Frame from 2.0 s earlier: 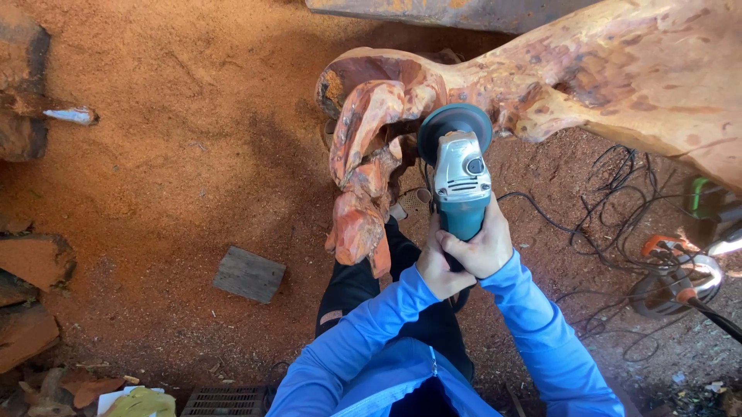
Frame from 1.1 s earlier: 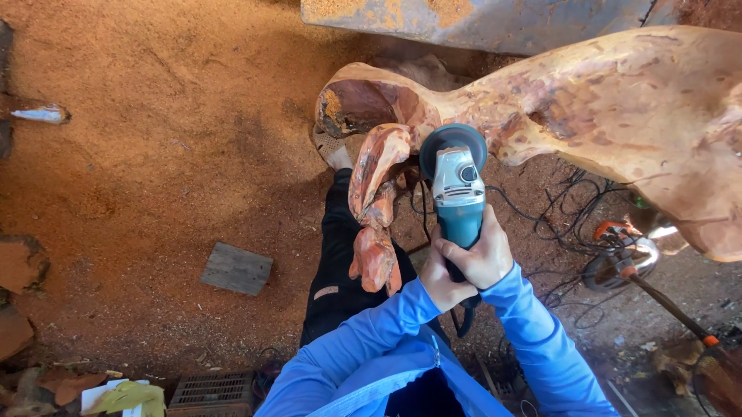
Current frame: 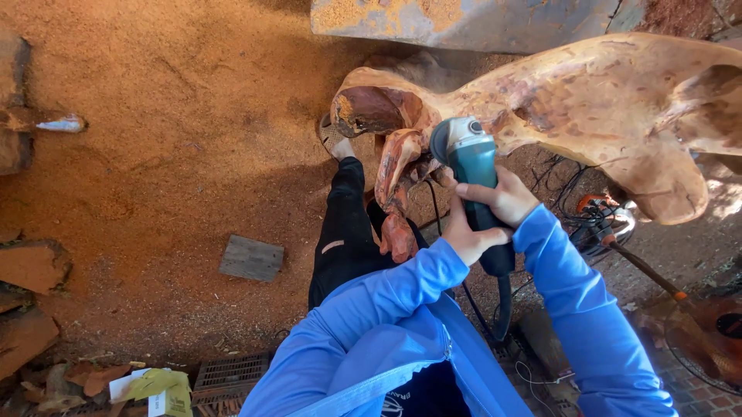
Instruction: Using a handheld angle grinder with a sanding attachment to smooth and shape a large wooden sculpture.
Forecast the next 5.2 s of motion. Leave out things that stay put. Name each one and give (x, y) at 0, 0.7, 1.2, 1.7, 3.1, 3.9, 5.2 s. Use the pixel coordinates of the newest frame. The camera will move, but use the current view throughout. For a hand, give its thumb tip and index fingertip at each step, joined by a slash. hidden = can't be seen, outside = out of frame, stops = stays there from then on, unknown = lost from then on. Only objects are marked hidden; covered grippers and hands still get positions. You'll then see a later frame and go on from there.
teal and silver angle grinder: (477, 178) (528, 238) (544, 275) (472, 227) (446, 205) (450, 205) (454, 184)
left hand: (515, 231)/(478, 185) (524, 294)/(504, 244) (540, 314)/(527, 273) (471, 244)/(457, 223) (439, 224)/(440, 215) (450, 224)/(443, 211) (458, 224)/(444, 191)
right hand: (443, 188)/(461, 181) (506, 266)/(525, 247) (518, 294)/(536, 277) (458, 255)/(478, 234) (432, 228)/(449, 207) (436, 227)/(450, 201) (437, 218)/(455, 193)

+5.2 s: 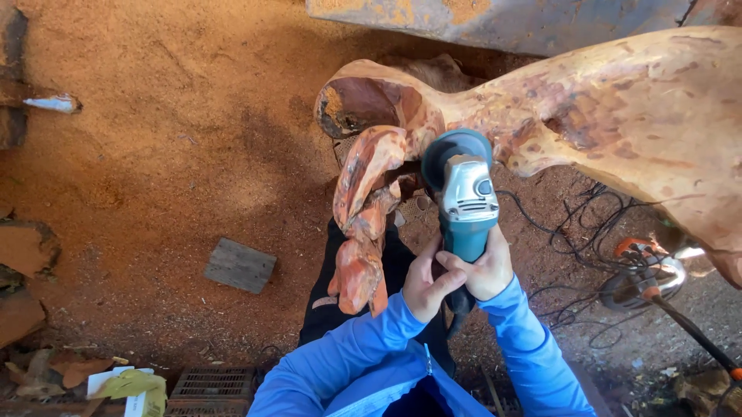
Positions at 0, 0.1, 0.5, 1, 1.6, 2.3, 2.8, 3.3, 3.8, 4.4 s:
teal and silver angle grinder: (467, 213) (470, 214) (473, 205) (480, 186) (476, 196) (463, 248) (441, 231) (449, 227) (466, 193) (464, 249)
left hand: (464, 270)/(452, 221) (466, 272)/(452, 220) (464, 286)/(457, 224) (477, 267)/(461, 198) (485, 290)/(458, 215) (449, 301)/(448, 248) (429, 262)/(428, 230) (446, 282)/(442, 238) (473, 275)/(458, 203) (461, 282)/(452, 257)
right hand: (440, 256)/(468, 226) (443, 258)/(470, 227) (445, 250)/(471, 219) (460, 218)/(466, 204) (445, 235)/(462, 213) (437, 276)/(470, 251) (425, 268)/(452, 236) (424, 268)/(455, 231) (436, 228)/(462, 203) (443, 267)/(470, 249)

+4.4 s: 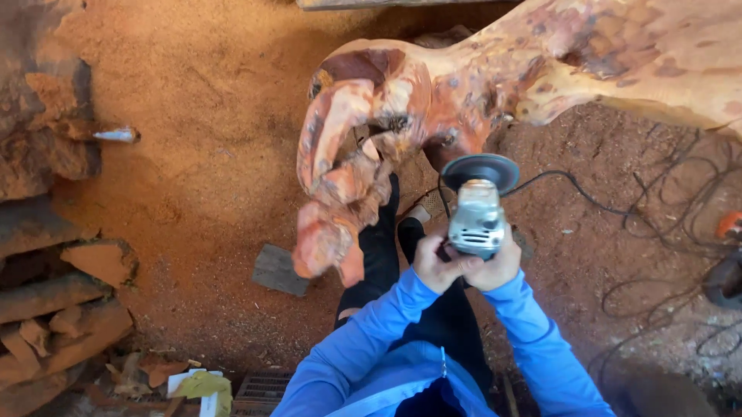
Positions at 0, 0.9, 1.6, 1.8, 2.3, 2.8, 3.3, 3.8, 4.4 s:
teal and silver angle grinder: (477, 224) (446, 197) (451, 194) (465, 189) (466, 176) (472, 158) (486, 130) (495, 161) (436, 195)
left hand: (475, 262)/(465, 235) (461, 232)/(453, 211) (465, 229)/(452, 203) (463, 224)/(450, 205) (457, 220)/(449, 202) (463, 232)/(445, 161) (481, 223)/(452, 147) (488, 209)/(475, 182) (445, 225)/(429, 209)
right hand: (454, 245)/(484, 223) (450, 223)/(465, 191) (441, 229)/(461, 204) (440, 225)/(464, 194) (437, 224)/(459, 186) (446, 203)/(459, 174) (467, 151)/(464, 144) (470, 217)/(496, 171) (414, 226)/(446, 196)

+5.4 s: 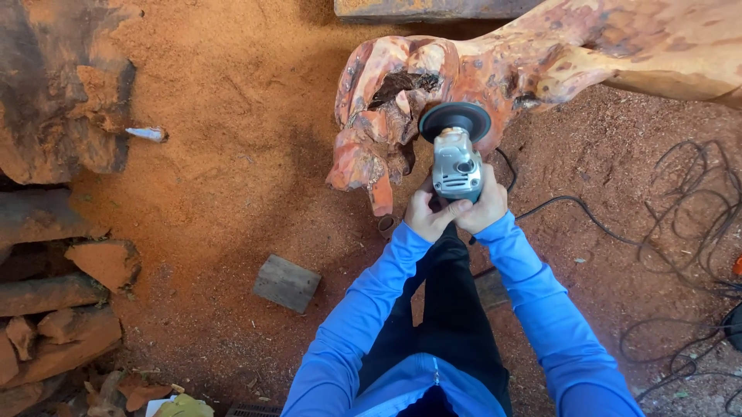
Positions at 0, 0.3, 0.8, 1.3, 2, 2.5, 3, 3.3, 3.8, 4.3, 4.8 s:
teal and silver angle grinder: (457, 170) (514, 184) (515, 200) (498, 133) (523, 87) (532, 53) (503, 160) (463, 178) (465, 164) (480, 147) (494, 130)
left hand: (471, 200)/(455, 176) (475, 277)/(474, 277) (492, 265)/(473, 231) (537, 223)/(486, 172) (579, 166)/(485, 123) (607, 114)/(507, 73) (523, 215)/(469, 148) (477, 228)/(441, 167) (471, 237)/(441, 178) (504, 235)/(455, 177) (525, 221)/(466, 160)
right hand: (450, 197)/(468, 174) (477, 213)/(503, 191) (481, 233)/(508, 213) (473, 163)/(489, 136) (501, 106)/(496, 98) (515, 63)/(502, 74) (472, 195)/(501, 162) (439, 205)/(470, 183) (442, 189)/(474, 159) (456, 180)/(481, 151) (465, 164)/(487, 142)

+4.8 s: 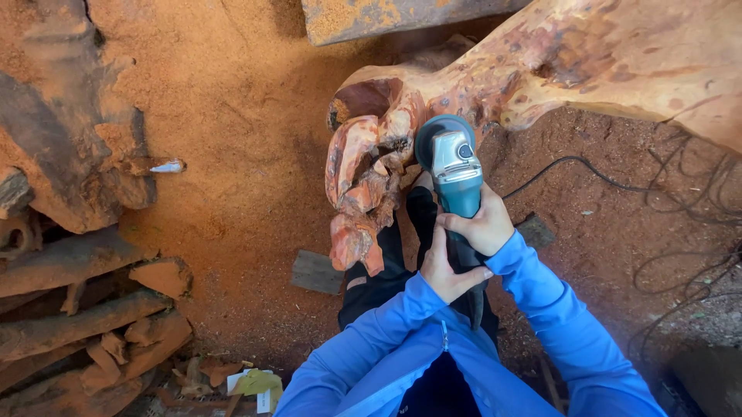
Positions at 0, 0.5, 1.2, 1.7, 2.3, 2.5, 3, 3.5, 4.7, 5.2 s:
teal and silver angle grinder: (458, 185) (461, 170) (456, 142) (468, 128) (467, 113) (464, 103) (509, 153) (438, 227) (442, 196) (453, 185)
left hand: (485, 268)/(440, 209) (492, 252)/(437, 185) (501, 210)/(449, 153) (528, 188)/(457, 142) (528, 179)/(460, 134) (529, 166)/(456, 125) (504, 231)/(470, 173) (452, 271)/(435, 209) (465, 253)/(435, 200) (479, 257)/(449, 217)
right hand: (437, 218)/(455, 192) (439, 192)/(455, 181) (437, 165)/(454, 156) (449, 151)/(462, 141) (451, 141)/(466, 122) (451, 128)/(464, 108) (473, 194)/(503, 161) (421, 241)/(448, 228) (428, 223)/(452, 201) (439, 218)/(462, 191)

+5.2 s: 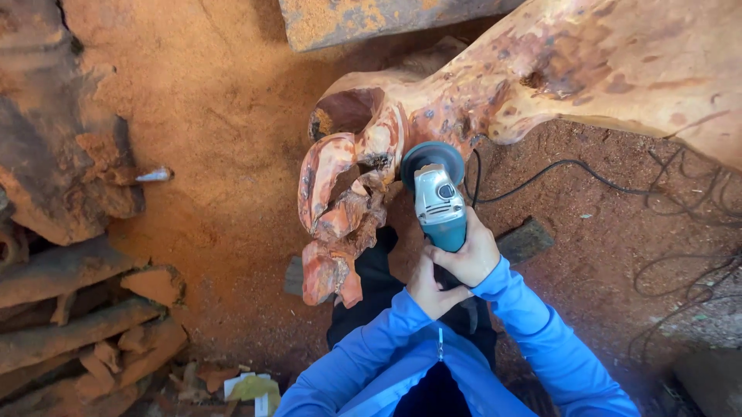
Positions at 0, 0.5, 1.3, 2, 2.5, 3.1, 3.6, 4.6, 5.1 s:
teal and silver angle grinder: (442, 211) (448, 201) (427, 178) (433, 155) (437, 140) (440, 123) (503, 172) (418, 215) (427, 213)
left hand: (470, 287)/(438, 242) (474, 289)/(434, 224) (440, 251)/(419, 209) (459, 228)/(429, 195) (478, 218)/(442, 181) (491, 192)/(444, 161) (494, 255)/(465, 200) (423, 273)/(413, 221) (435, 274)/(418, 221)
right hand: (427, 248)/(451, 218) (426, 239)/(449, 212) (393, 194)/(434, 190) (399, 179)/(447, 169) (401, 168)/(446, 147) (418, 155)/(451, 126) (463, 220)/(481, 192) (400, 239)/(426, 225) (408, 238)/(437, 221)

